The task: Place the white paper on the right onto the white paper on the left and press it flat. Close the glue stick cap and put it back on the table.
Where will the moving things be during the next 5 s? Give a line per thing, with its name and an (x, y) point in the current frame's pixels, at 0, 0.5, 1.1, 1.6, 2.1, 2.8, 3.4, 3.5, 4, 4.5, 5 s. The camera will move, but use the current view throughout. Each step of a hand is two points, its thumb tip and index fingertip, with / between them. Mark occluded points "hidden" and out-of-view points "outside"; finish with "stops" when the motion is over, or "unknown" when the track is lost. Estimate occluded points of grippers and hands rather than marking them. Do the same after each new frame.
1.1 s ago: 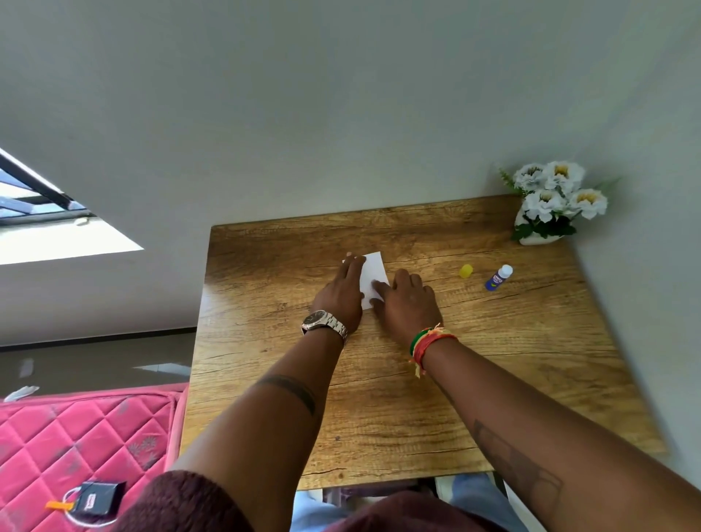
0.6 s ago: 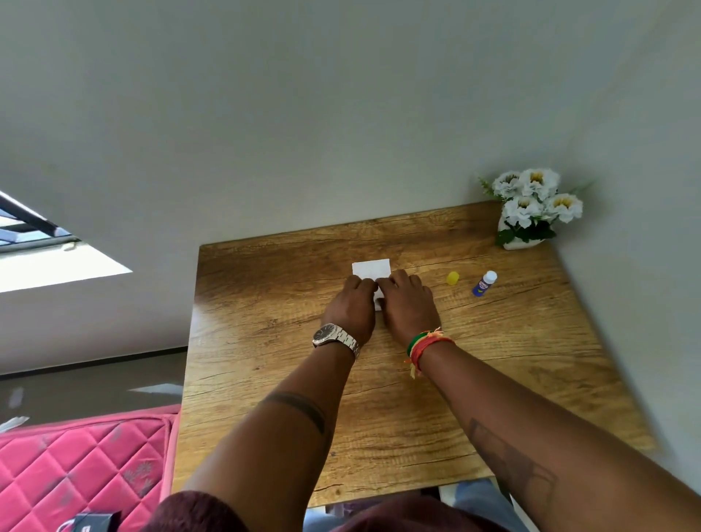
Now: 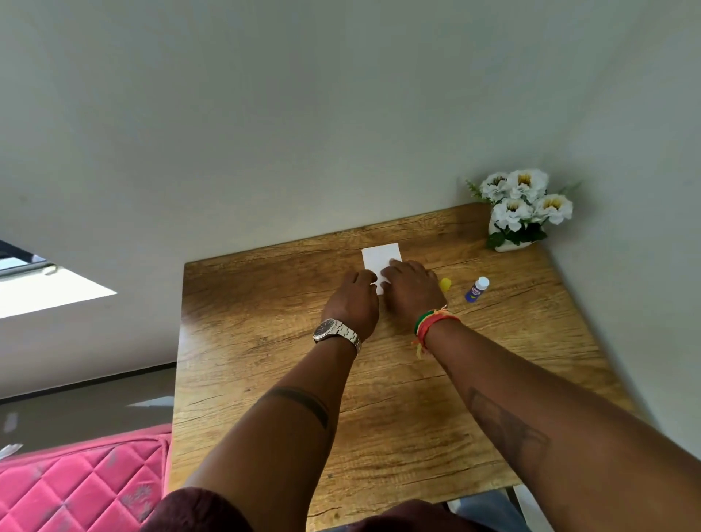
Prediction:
blue glue stick: (476, 290) hidden hidden (469, 287) (382, 215) (352, 191) (346, 186) (346, 189) (350, 191) (360, 203) (394, 260)
left hand: (371, 284)/(371, 276) (406, 279)/(407, 272) (453, 289)/(452, 283) (449, 291)/(449, 276) (394, 229)/(385, 222) (356, 189)/(349, 183) (348, 184)/(343, 177) (348, 187)/(344, 182) (352, 189)/(348, 182) (363, 202)/(359, 194) (400, 270)/(395, 263)
right hand: (387, 282)/(384, 271) (442, 275)/(438, 264) (460, 288)/(475, 262) (467, 293)/(473, 287) (396, 234)/(388, 226) (342, 225)/(356, 220) (346, 212)/(342, 207) (352, 214)/(344, 213) (352, 219)/(352, 215) (353, 236)/(363, 221) (439, 270)/(440, 260)

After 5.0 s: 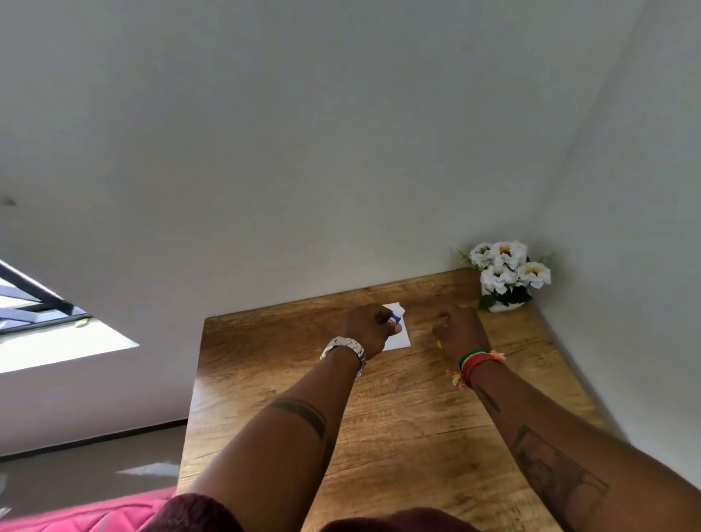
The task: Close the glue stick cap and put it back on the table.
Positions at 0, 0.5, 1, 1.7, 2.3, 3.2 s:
blue glue stick: (394, 318) (387, 322) (377, 324) (377, 311) (382, 304) (453, 309)
yellow glue stick cap: hidden (415, 311) (385, 314) (376, 291) (383, 288) (455, 297)
left hand: (399, 327)/(395, 321) (391, 327)/(385, 319) (378, 331)/(375, 323) (384, 303)/(383, 310) (391, 304)/(388, 302) (428, 307)/(431, 302)
right hand: (436, 328)/(437, 319) (416, 313)/(416, 305) (387, 310)/(382, 304) (368, 339)/(374, 275) (374, 323)/(378, 283) (449, 314)/(448, 309)

